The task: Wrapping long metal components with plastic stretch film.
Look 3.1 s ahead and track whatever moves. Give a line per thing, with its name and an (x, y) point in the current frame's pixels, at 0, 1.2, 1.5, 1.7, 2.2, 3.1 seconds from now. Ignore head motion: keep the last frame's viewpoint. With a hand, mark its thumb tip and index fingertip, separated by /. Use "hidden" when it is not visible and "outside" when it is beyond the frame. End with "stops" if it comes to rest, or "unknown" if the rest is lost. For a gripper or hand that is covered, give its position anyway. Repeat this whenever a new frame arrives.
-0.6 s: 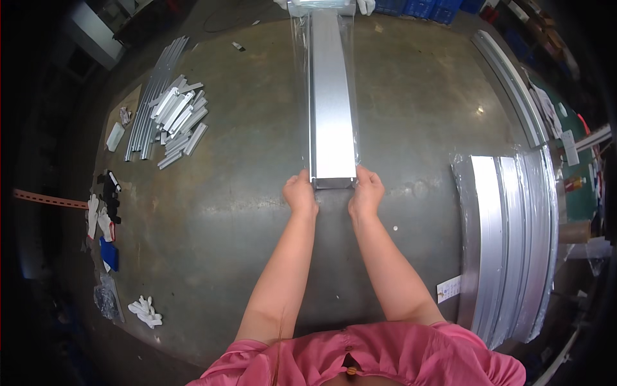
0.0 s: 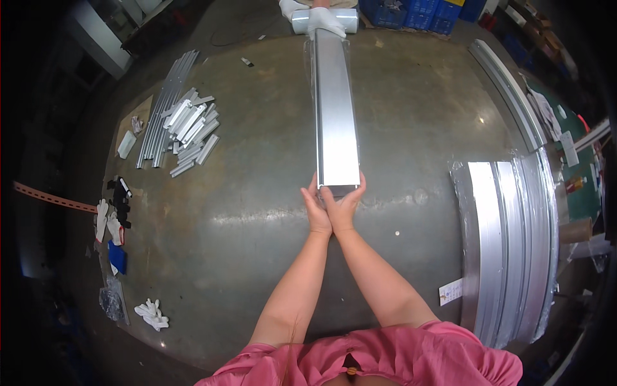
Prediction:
long silver aluminum profile: (335, 108) (329, 154) (325, 156) (325, 156) (331, 156) (326, 185)
roll of clear stretch film: (325, 20) (325, 20) (325, 20) (325, 20) (325, 20) (320, 125)
left hand: (307, 188)/(318, 174) (340, 247)/(346, 231) (290, 135)/(287, 131) (318, 128)/(310, 121) (311, 129)/(308, 132) (311, 178)/(262, 149)
right hand: (334, 186)/(361, 175) (370, 260)/(360, 269) (365, 127)/(362, 130) (346, 95)/(346, 103) (349, 123)/(351, 114) (376, 122)/(386, 120)

